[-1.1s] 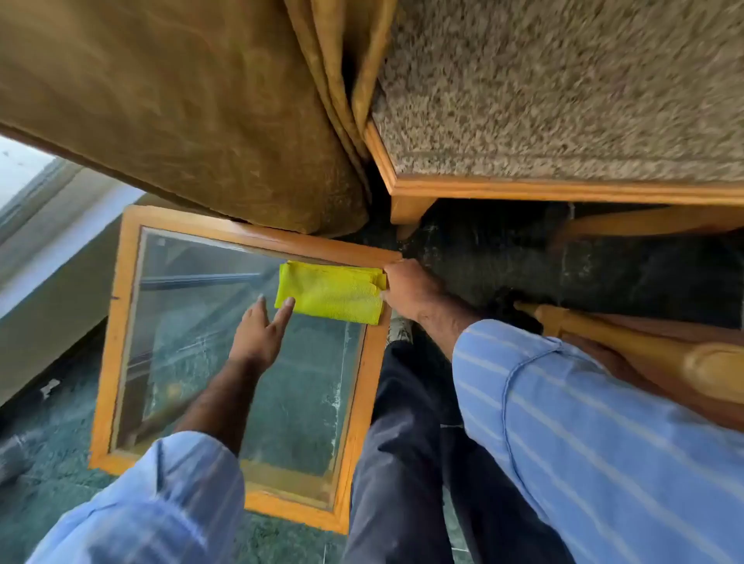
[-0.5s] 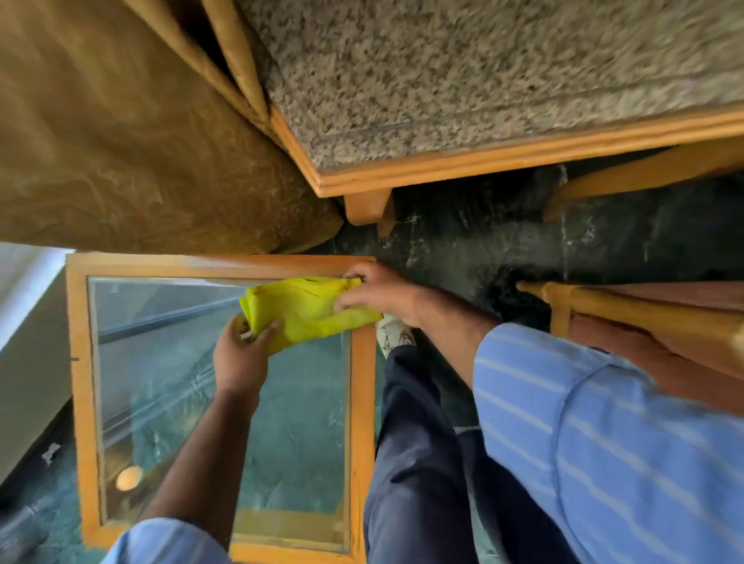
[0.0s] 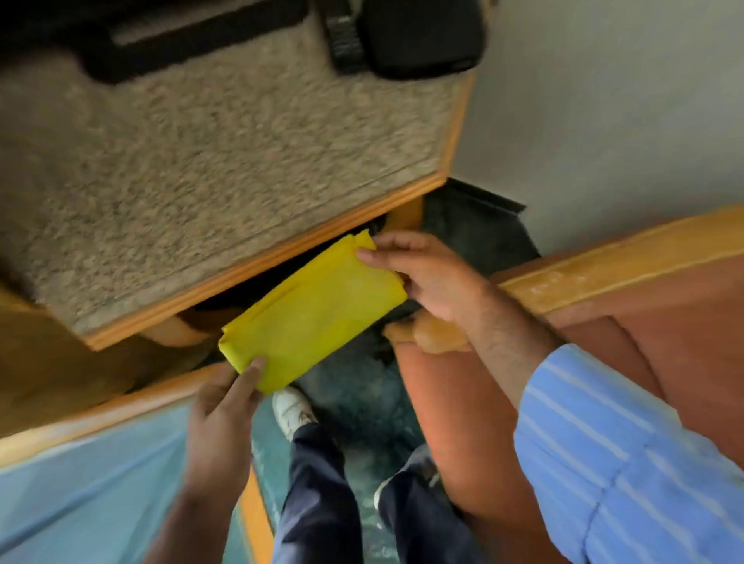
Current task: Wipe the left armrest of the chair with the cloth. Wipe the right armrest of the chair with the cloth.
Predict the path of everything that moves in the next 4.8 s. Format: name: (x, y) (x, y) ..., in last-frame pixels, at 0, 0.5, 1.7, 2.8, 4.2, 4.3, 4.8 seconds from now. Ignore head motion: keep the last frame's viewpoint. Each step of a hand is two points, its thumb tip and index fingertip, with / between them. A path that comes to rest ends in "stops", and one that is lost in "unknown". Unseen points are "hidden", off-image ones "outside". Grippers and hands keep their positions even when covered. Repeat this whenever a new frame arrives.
folded yellow cloth: (314, 310) (568, 285) (658, 240) (635, 244) outside outside outside
left hand: (272, 359)/(286, 344) (504, 297)/(502, 298) (656, 290)/(670, 239) (626, 292)/(645, 242) outside outside outside
right hand: (372, 259)/(373, 250) (624, 252)/(638, 225) outside outside outside outside outside

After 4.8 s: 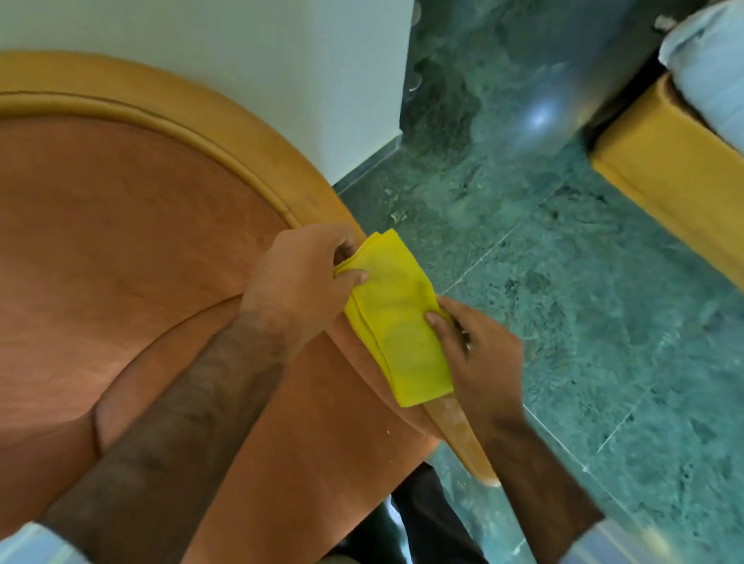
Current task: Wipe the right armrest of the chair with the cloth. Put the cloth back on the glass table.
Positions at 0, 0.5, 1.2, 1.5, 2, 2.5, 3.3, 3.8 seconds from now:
folded yellow cloth: (396, 319) (386, 304) (461, 411) (455, 407) (372, 304) (271, 303) outside outside
left hand: (365, 275)/(351, 267) (332, 220)/(320, 154) (333, 219)/(321, 152) (333, 218)/(320, 153) (383, 235)/(353, 204) (174, 264)/(168, 268) outside outside
right hand: (430, 315)/(435, 295) (363, 302)/(401, 263) (451, 442)/(475, 388) (418, 407)/(447, 358) (367, 308)/(421, 265) (314, 293)/(330, 279) outside outside

